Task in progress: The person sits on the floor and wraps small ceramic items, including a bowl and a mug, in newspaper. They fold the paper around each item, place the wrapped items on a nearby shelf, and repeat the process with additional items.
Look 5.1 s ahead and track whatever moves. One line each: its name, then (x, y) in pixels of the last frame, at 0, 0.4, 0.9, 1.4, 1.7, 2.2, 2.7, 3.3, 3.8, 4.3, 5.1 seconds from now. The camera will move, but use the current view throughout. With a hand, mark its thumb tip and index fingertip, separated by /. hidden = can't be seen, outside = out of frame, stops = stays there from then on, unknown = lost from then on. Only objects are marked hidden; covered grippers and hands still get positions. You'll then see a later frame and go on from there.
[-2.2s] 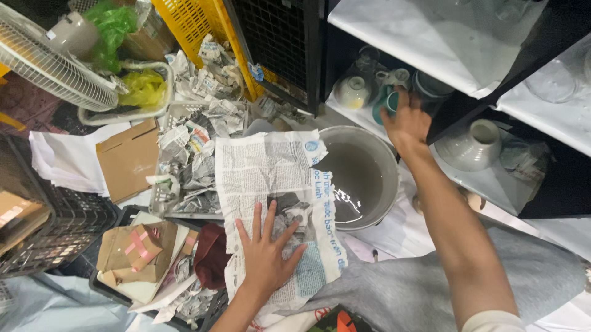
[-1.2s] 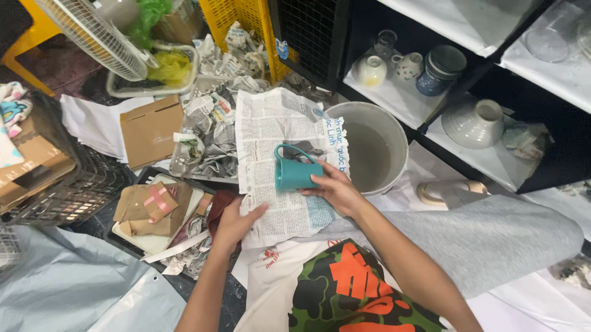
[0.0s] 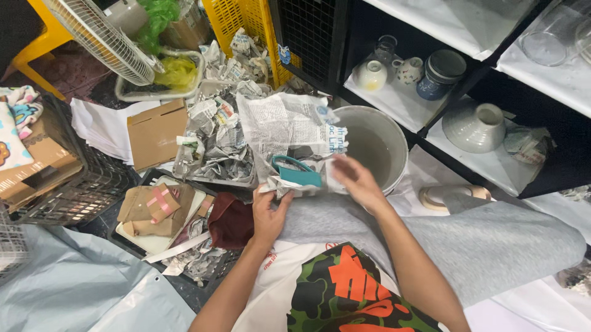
teal mug: (298, 174) (290, 167) (291, 170) (288, 173) (293, 180) hidden hidden hidden hidden hidden (275, 177)
large newspaper sheet with blue headline and round logo: (290, 143) (286, 146) (287, 152) (283, 152) (286, 149) (293, 160) (297, 162) (284, 163) (284, 177) (285, 167) (300, 194)
left hand: (291, 195)/(284, 186) (284, 191)/(282, 191) (291, 191)/(291, 194) (272, 190)/(274, 180) (275, 192)/(254, 163) (283, 191)/(284, 181) (293, 223)/(294, 196) (301, 204)/(291, 177) (298, 198)/(287, 166) (255, 204)/(251, 181) (289, 215)/(278, 196)
right hand: (336, 170)/(337, 157) (335, 188)/(330, 176) (314, 169)/(309, 166) (324, 183)/(315, 163) (324, 184)/(314, 165) (316, 176)/(313, 163) (318, 176)/(311, 170) (310, 177)/(303, 177) (313, 179)/(308, 161) (312, 186)/(304, 169) (313, 182)/(315, 186)

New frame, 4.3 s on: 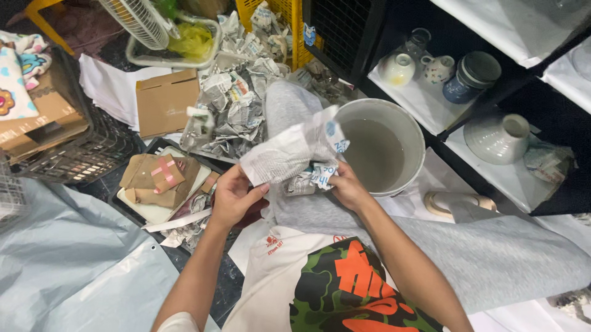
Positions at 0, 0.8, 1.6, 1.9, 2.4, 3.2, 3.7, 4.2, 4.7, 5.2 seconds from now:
teal mug: hidden (287, 164) (291, 159) hidden hidden hidden hidden (340, 223) (337, 216) (320, 189)
large newspaper sheet with blue headline and round logo: (297, 155) (310, 184) (321, 176) (323, 190) (329, 196) (318, 188) (335, 188) (336, 198) (328, 195) (318, 186)
left hand: (264, 190)/(262, 165) (297, 204)/(288, 184) (312, 192)/(307, 176) (306, 193)/(306, 185) (308, 201)/(310, 191) (302, 174)/(317, 171) (323, 180)/(331, 179) (332, 196)/(307, 164) (341, 198)/(347, 169) (317, 169)/(328, 173)
right hand: (322, 178)/(316, 160) (324, 173)/(326, 178) (353, 165)/(323, 155) (384, 150)/(328, 163) (389, 130)/(340, 130) (307, 212)/(316, 189) (339, 191)/(345, 174) (345, 185)/(344, 172) (336, 178)/(332, 166) (330, 220)/(335, 166)

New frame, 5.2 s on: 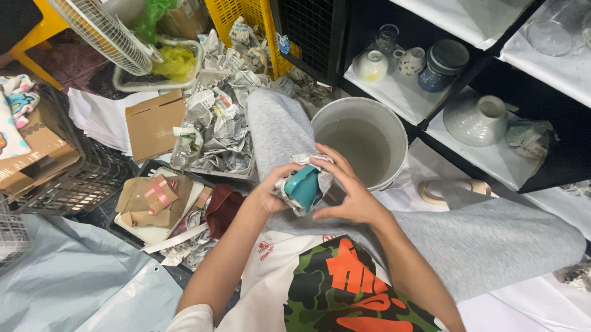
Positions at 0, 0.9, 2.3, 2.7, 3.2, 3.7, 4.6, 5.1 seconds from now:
teal mug: (304, 186) (345, 164) hidden (401, 148) (400, 152) (398, 155) hidden hidden
large newspaper sheet with blue headline and round logo: (301, 184) (329, 169) (392, 145) (381, 150) (368, 169) (388, 153) (396, 175) (399, 171)
left hand: (301, 167)/(313, 170) (325, 163)/(327, 151) (391, 164)/(382, 136) (384, 173)/(375, 137) (377, 184)/(374, 155) (386, 173)/(377, 146) (384, 189)/(394, 156) (399, 187)/(396, 145)
right hand: (315, 216)/(313, 162) (340, 157)/(340, 151) (376, 151)/(390, 141) (370, 174)/(385, 157) (363, 164)/(372, 168) (369, 149)/(375, 158) (397, 147)/(390, 169) (402, 148)/(395, 162)

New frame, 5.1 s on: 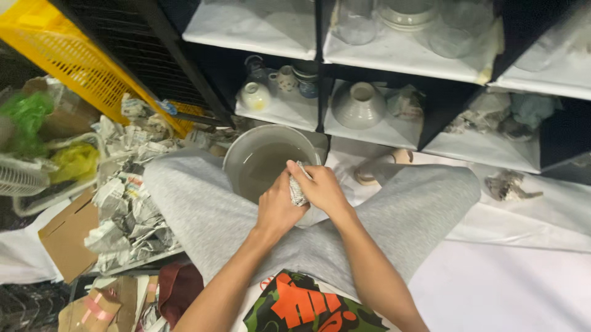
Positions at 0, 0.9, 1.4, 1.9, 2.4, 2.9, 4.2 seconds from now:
large newspaper sheet with blue headline and round logo: (298, 186) outside outside outside outside outside outside
left hand: (308, 198)/(289, 163) outside outside outside (199, 7)/outside outside (243, 136)/(238, 121)
right hand: (291, 165)/(297, 177) (253, 182)/(254, 180) (256, 181)/(256, 179) (256, 182)/(256, 180) (258, 189)/(259, 186) (253, 170)/(251, 165) outside

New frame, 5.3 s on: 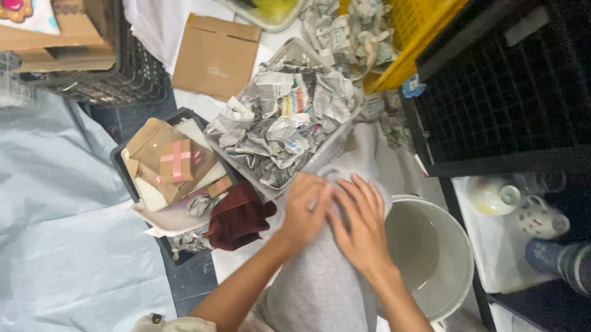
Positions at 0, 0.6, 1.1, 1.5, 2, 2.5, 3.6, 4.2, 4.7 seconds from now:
small newspaper sheet with photo: (280, 166) (280, 154) (277, 165) (277, 211) (371, 255) (447, 286) (504, 293) (394, 278) (367, 261)
left hand: (326, 191)/(326, 196) (291, 167)/(294, 157) (271, 161)/(259, 151) (264, 199)/(258, 170) (334, 243)/(335, 238) (380, 272)/(394, 246) (403, 239)/(409, 232) (379, 239)/(393, 227) (312, 251)/(322, 238)
right hand: (333, 214)/(335, 191) (286, 185)/(298, 173) (290, 188)/(301, 177) (302, 232)/(304, 196) (417, 276)/(422, 281) (458, 315)/(486, 311) outside outside outside

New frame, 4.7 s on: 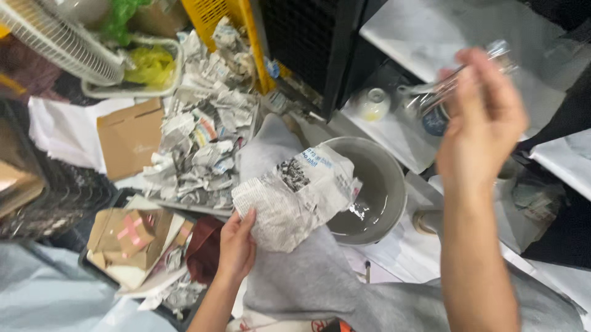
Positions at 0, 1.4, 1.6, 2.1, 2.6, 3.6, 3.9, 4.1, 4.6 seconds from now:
small newspaper sheet with photo: (295, 196) (266, 235) (269, 236) (267, 234) (267, 233) (265, 229) (264, 232) (259, 235) (258, 244)
small clear footed glass: (454, 85) (268, 279) (270, 277) (279, 276) (277, 276) (278, 271) (277, 277) stops
left hand: (251, 212)/(259, 201) (258, 291)/(260, 281) (258, 287)/(258, 273) (259, 289)/(250, 288) (245, 290)/(236, 281) (254, 288)/(254, 279) (255, 276)/(250, 270) (255, 285)/(249, 250) (264, 295)/(246, 266)
right hand: (468, 75)/(478, 53) (262, 292)/(259, 272) (266, 290)/(265, 269) (270, 291)/(268, 274) (271, 289)/(269, 273) (271, 282)/(269, 267) (270, 290)/(267, 277) (272, 292)/(268, 278) (276, 294)/(270, 280)

